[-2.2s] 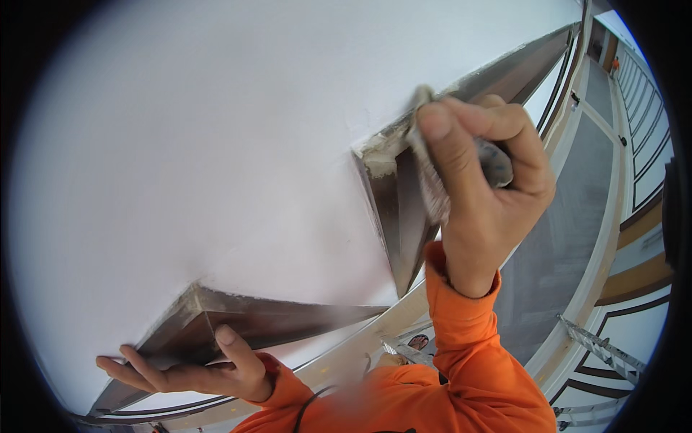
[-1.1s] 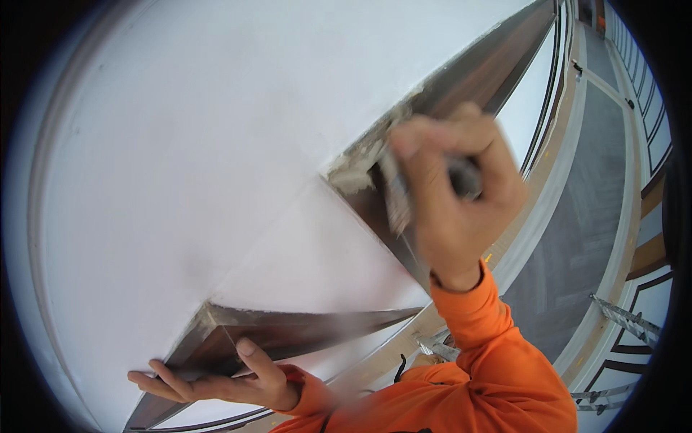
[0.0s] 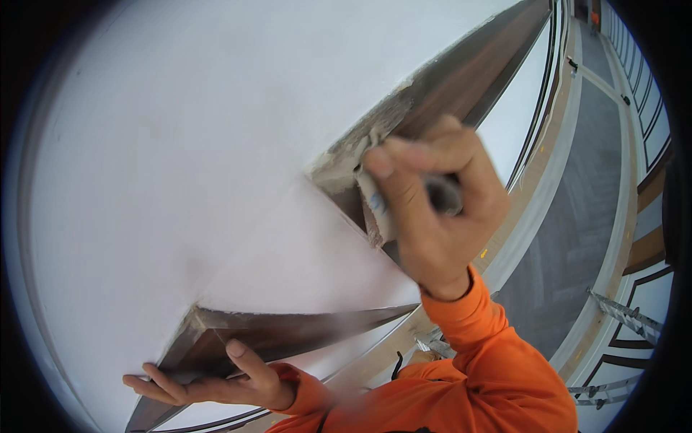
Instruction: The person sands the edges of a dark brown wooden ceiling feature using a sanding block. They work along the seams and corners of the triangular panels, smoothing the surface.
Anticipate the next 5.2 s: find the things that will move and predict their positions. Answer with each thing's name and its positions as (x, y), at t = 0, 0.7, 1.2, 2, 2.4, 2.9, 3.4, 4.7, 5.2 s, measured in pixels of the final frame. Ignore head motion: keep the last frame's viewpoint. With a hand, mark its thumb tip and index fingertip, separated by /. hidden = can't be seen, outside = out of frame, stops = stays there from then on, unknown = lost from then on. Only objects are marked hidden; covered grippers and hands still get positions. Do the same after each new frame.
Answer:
folded piece of sandpaper: (387, 195) (394, 188) (412, 161) (402, 168) (419, 151) (422, 205) (424, 177) (433, 195) (406, 224)
right hand: (371, 155)/(396, 157) (390, 134)/(417, 129) (387, 114)/(412, 116) (376, 131)/(395, 136) (413, 109)/(425, 109) (385, 199)/(403, 160) (379, 160)/(375, 141) (412, 192)/(388, 157) (406, 197)/(382, 163)

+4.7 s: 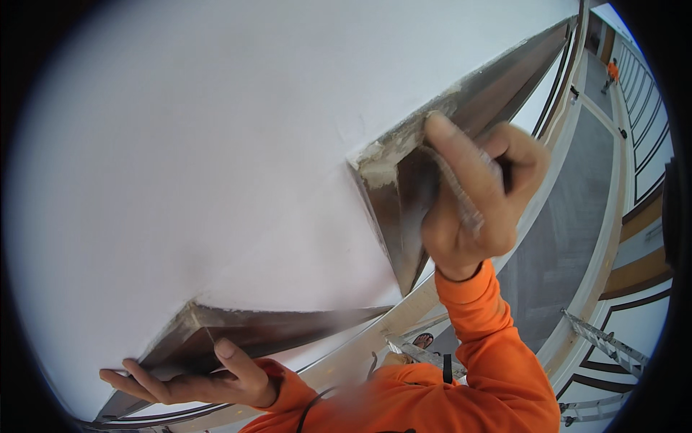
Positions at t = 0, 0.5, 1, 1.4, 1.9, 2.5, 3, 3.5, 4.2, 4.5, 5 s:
folded piece of sandpaper: (460, 182) (427, 210) (458, 183) (453, 172) (456, 154) (465, 145) (433, 121) (394, 141) (451, 143) (485, 122) (537, 99)
right hand: (432, 178)/(420, 129) (425, 182)/(415, 134) (433, 175)/(406, 145) (411, 185)/(389, 151) (420, 142)/(416, 98) (430, 133)/(424, 84) (378, 133)/(376, 68) (393, 128)/(374, 62) (439, 135)/(411, 75) (456, 127)/(436, 67) (489, 85)/(488, 36)

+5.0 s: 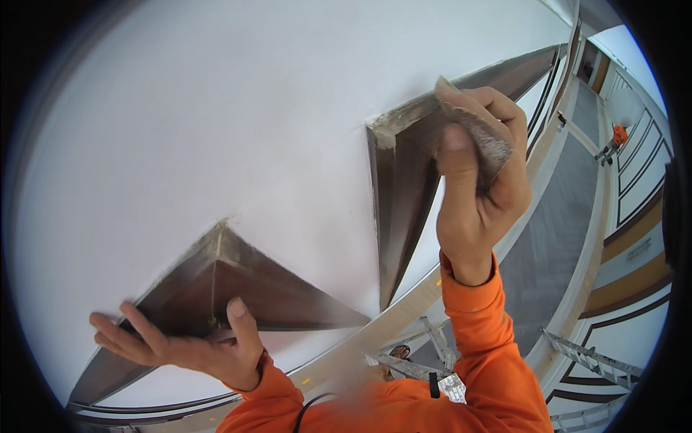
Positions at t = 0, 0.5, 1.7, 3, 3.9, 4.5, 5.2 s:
folded piece of sandpaper: (481, 135) (444, 155) (437, 335) (474, 363) (424, 199) (410, 191) (416, 197)
left hand: (228, 296)/(120, 298) (241, 306)/(163, 293) (121, 368)/(106, 339) (370, 320)/(397, 307) (154, 347)/(89, 325) (205, 307)/(98, 285) (254, 298)/(118, 292)
right hand: (448, 126)/(450, 92) (393, 122)/(405, 139) (421, 337)/(425, 333) (467, 367)/(472, 359) (402, 183)/(400, 163) (383, 185)/(378, 161) (386, 197)/(379, 174)

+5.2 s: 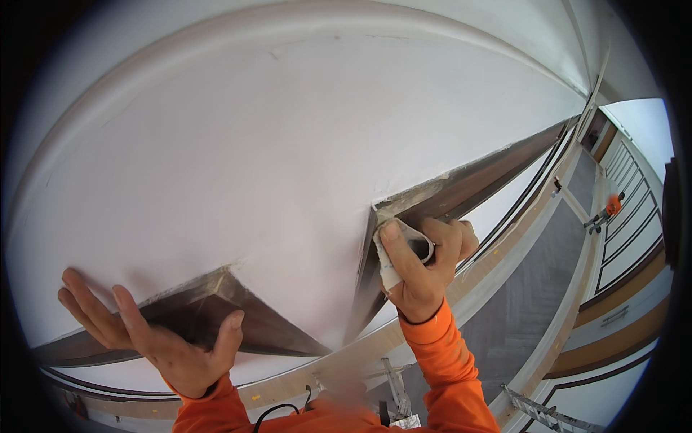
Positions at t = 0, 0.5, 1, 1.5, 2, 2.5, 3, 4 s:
folded piece of sandpaper: (400, 252) (398, 248) (402, 254) (398, 254) (399, 257) (392, 261) (396, 257) (386, 257)
left hand: (234, 312)/(114, 278) (235, 313)/(121, 282) (238, 313)/(128, 278) unknown
right hand: (373, 246)/(371, 226) (370, 241)/(370, 222) (371, 245)/(376, 226) (372, 250)/(372, 226) (376, 253)/(377, 227) (374, 254)/(371, 235) (377, 252)/(375, 229) (352, 245)/(370, 217)

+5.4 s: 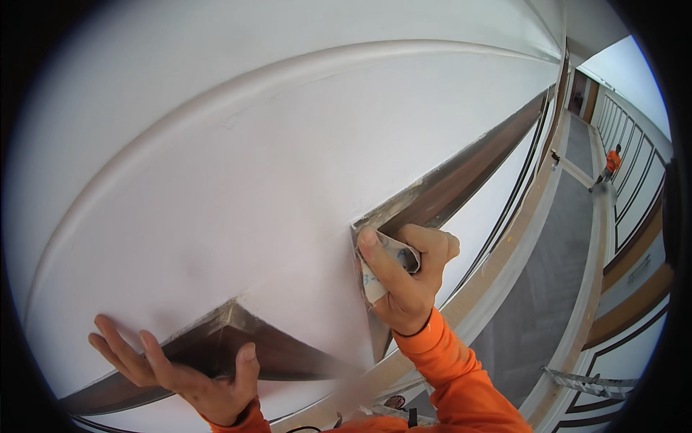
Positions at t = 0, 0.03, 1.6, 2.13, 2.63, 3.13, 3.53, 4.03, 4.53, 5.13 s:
folded piece of sandpaper: (384, 263) (383, 262) (353, 250) (374, 252) (390, 257) (387, 256) (387, 259) (400, 245) (370, 237) (366, 240)
left hand: (237, 344)/(136, 327) (237, 344)/(136, 327) (230, 333)/(131, 300) (234, 339)/(141, 308) unknown
right hand: (357, 261)/(356, 235) (360, 262)/(358, 236) (336, 244)/(338, 223) (358, 259)/(360, 229) (376, 251)/(375, 231) (375, 244)/(375, 229) (366, 252)/(368, 231) (399, 234)/(398, 217) (370, 244)/(377, 221) (363, 228)/(382, 227)

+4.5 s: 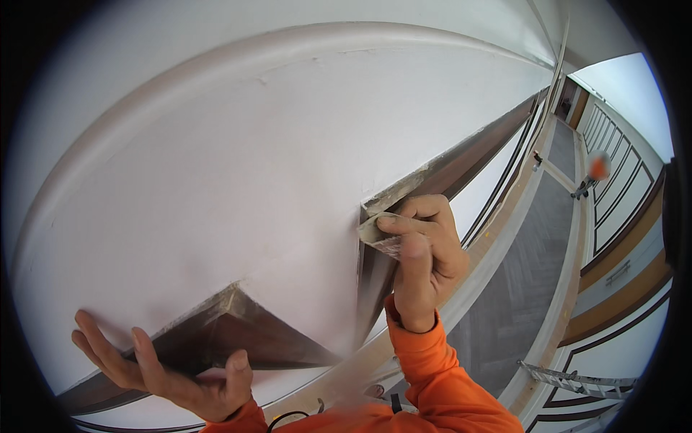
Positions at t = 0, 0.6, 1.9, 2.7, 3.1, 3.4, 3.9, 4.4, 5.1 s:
folded piece of sandpaper: (383, 234) (379, 237) (361, 247) (390, 253) (388, 250) (384, 250) (380, 243) (377, 242) (365, 232)
right hand: (384, 241)/(390, 217) (377, 225)/(396, 225) (355, 229)/(375, 244) (383, 233)/(404, 251) (383, 231)/(408, 250) (377, 230)/(403, 250) (373, 227)/(401, 243) (364, 225)/(397, 238) (349, 223)/(393, 230)

